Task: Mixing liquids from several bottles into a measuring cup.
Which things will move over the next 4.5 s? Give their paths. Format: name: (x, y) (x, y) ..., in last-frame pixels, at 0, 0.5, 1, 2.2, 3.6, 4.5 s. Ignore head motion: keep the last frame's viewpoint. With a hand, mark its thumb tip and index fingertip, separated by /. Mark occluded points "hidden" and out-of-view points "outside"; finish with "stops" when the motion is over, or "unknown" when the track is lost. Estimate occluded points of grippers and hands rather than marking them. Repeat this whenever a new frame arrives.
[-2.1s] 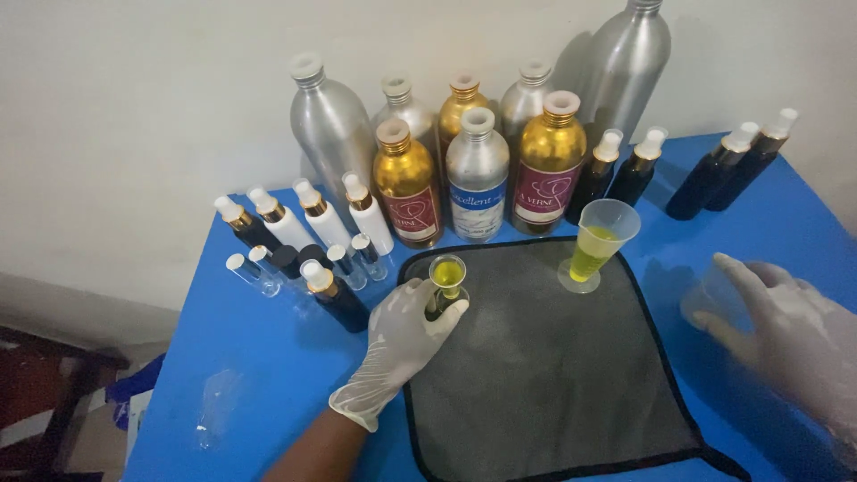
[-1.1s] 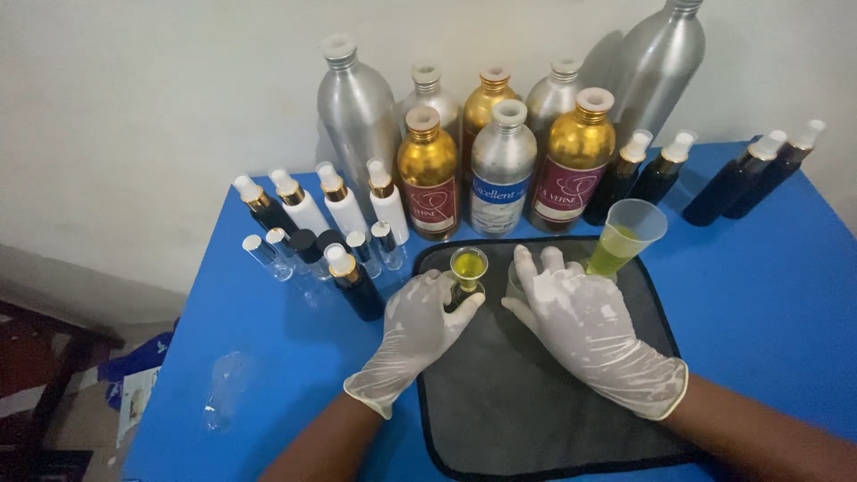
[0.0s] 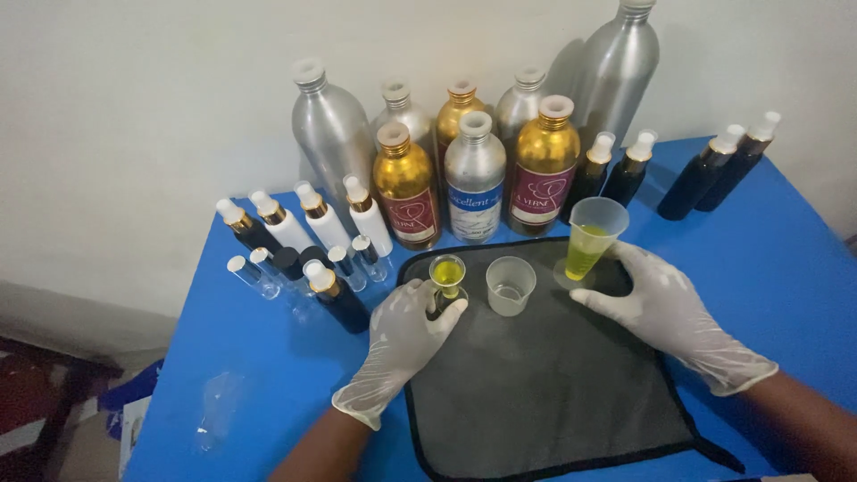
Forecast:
large conical plastic measuring cup: (588, 242) (590, 242) (594, 210) (592, 226) (579, 227) (578, 225)
left hand: (464, 305)/(432, 311) (460, 301)/(437, 294) (462, 304)/(436, 301) (465, 297)/(436, 276) (463, 299)/(442, 289) (462, 301)/(442, 287)
right hand: (580, 299)/(604, 250) (569, 277)/(589, 248) (566, 247)/(586, 218) (571, 264)/(586, 236) (585, 265)/(604, 218) (587, 261)/(605, 210)

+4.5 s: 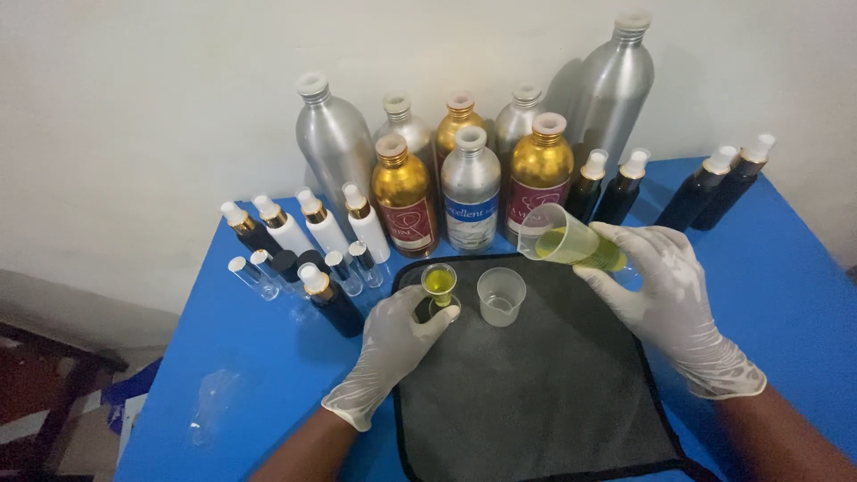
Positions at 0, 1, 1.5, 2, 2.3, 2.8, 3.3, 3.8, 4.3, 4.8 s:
left hand: (457, 311)/(438, 296) (455, 310)/(438, 303) (453, 308)/(436, 298) (453, 308)/(436, 296) (454, 307)/(436, 297) (453, 304)/(438, 295) (451, 305)/(434, 289) (453, 305)/(438, 294) (452, 304)/(434, 281) (450, 303)/(436, 279)

